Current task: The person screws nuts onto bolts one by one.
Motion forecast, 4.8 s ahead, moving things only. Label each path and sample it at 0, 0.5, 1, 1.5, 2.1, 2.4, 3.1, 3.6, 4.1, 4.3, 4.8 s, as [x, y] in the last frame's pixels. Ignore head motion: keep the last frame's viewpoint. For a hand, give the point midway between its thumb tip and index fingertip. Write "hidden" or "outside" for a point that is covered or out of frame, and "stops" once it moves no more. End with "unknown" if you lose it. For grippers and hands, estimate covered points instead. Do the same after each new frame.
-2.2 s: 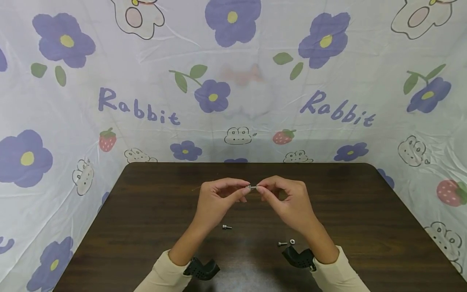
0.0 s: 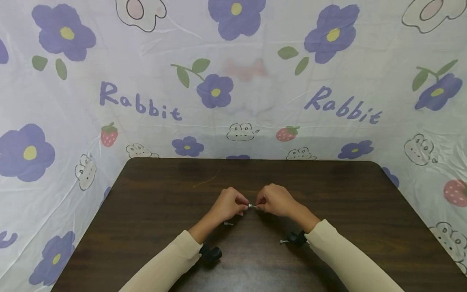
silver bolt: [285, 242] [285, 242] [285, 242] [285, 242] [285, 242] [285, 242] [284, 243] [284, 242] [281, 242] [280, 239] [275, 230]
silver hex nut: [294, 240] [294, 240] [294, 240] [294, 240] [294, 240] [294, 240] [293, 238] [292, 239] [291, 236] [291, 234] [289, 226]
left hand: [250, 201] [251, 202] [253, 202] [264, 213] [274, 224] [277, 228] [281, 235] [281, 234] [277, 234] [277, 232] [273, 223]
right hand: [258, 203] [257, 203] [259, 201] [271, 208] [283, 219] [289, 225] [290, 232] [289, 232] [289, 228] [289, 227] [285, 219]

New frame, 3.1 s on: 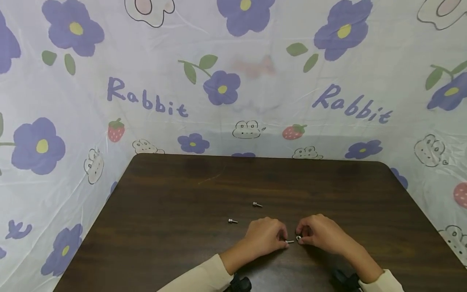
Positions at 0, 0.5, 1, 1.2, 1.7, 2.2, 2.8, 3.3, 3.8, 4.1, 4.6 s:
silver bolt: [289, 242] [289, 241] [285, 240] [285, 238] [280, 229] [269, 202] [260, 194] [260, 195] [254, 185] [255, 182] [258, 177]
silver hex nut: [298, 238] [298, 238] [296, 235] [296, 234] [294, 225] [288, 223] [272, 203] [265, 196] [259, 186] [260, 182] [262, 177]
left hand: [286, 234] [285, 233] [282, 233] [282, 231] [277, 222] [268, 197] [259, 189] [259, 190] [253, 181] [253, 178] [256, 173]
right hand: [294, 231] [294, 231] [294, 228] [294, 226] [290, 218] [285, 217] [270, 199] [263, 192] [260, 183] [261, 180] [264, 174]

